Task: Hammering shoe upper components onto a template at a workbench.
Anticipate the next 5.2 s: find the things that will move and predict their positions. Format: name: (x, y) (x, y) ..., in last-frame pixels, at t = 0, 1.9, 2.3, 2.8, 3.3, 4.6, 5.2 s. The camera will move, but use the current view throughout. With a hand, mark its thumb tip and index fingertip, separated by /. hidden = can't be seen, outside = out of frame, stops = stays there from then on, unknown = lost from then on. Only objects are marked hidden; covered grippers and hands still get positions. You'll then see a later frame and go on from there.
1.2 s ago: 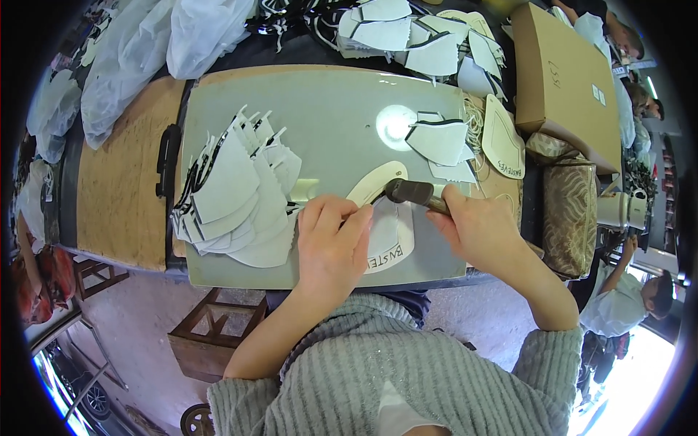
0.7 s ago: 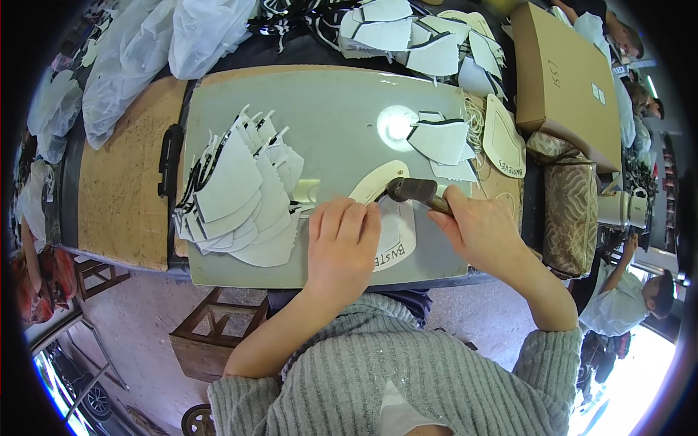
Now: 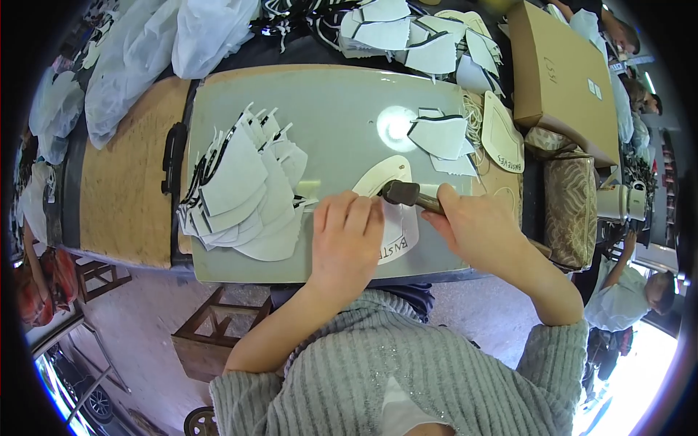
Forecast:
wooden-handled hammer: (421, 199) (422, 204) (410, 214) (414, 213) (405, 216) (403, 219) (438, 178)
cream lettered template: (388, 211) (380, 217) (381, 215) (380, 216) stops
white shoe upper piece with black trim: (390, 218) (380, 225) stops
left hand: (374, 228)/(374, 204) (355, 232)/(362, 218) (355, 233)/(363, 217) (354, 237)/(358, 217) (356, 242)/(354, 221) (345, 246)/(336, 238) (343, 248)/(344, 228)
right hand: (427, 217)/(452, 210) (420, 224)/(445, 216) (415, 226)/(440, 217) (414, 228)/(439, 219) (411, 229)/(434, 217) (392, 236)/(420, 223) (424, 202)/(443, 200)

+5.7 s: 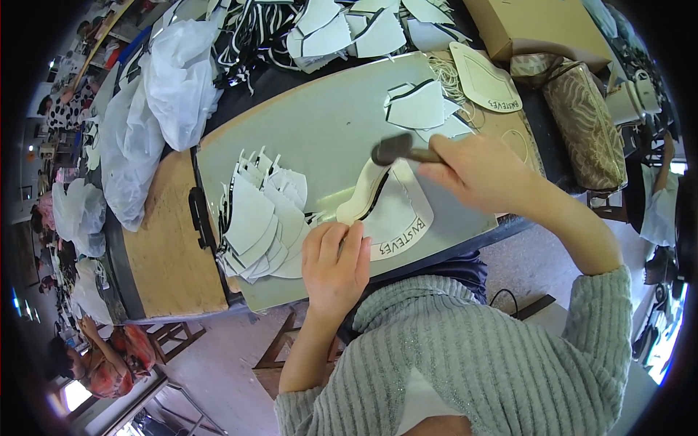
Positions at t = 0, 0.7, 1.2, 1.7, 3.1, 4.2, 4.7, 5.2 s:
wooden-handled hammer: (420, 155) (436, 159) (433, 164) (429, 160) (443, 154) (428, 165) (426, 162) (434, 163)
white shoe upper piece with black trim: (390, 214) (394, 214) (391, 213) (389, 219) hidden (391, 224) (389, 225) (254, 226)
left hand: (365, 241)/(359, 227) (376, 186)/(373, 184) (376, 183)/(368, 186) (364, 212)/(359, 201) (431, 207)/(428, 199) (387, 200)/(407, 190) (385, 203)/(399, 196) (231, 197)/(237, 193)
right hand: (429, 176)/(451, 168) (426, 165)/(424, 177) (424, 173)/(422, 185) (427, 179)/(443, 176) (436, 156)/(437, 170) (414, 165)/(428, 182) (413, 165)/(427, 181) (419, 167)/(434, 186)

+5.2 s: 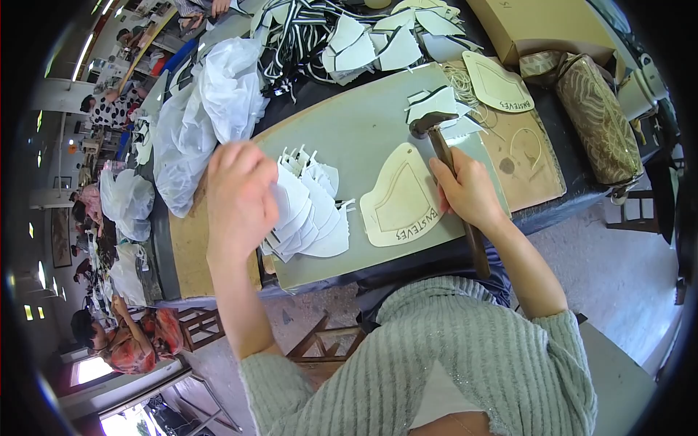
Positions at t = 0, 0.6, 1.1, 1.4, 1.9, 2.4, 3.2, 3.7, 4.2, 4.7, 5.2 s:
wooden-handled hammer: (445, 158) (484, 148) (482, 148) (447, 163) (443, 166) (444, 166) (434, 169) (433, 160) (434, 163) (440, 165) (439, 164)
white shoe upper piece with black trim: (433, 106) (433, 106) (418, 102) (386, 185) (397, 202) (397, 201) (397, 204) (400, 203) (410, 201) (414, 199) (416, 200)
left hand: (267, 184)/(272, 180) (406, 123)/(392, 103) (423, 115)/(408, 104) (391, 185)/(389, 172) (403, 207)/(392, 197) (399, 208)/(389, 195) (381, 211)/(372, 196) (381, 215)/(375, 199) (396, 205)/(390, 179) (401, 198)/(396, 172) (400, 191)/(397, 178)
right hand: (431, 162)/(446, 180) (475, 145)/(466, 157) (471, 148)/(462, 160) (437, 166)/(438, 178) (429, 169)/(435, 182) (429, 171)/(433, 180) (422, 180)/(422, 186) (441, 173)/(461, 166) (448, 175)/(463, 160) stops

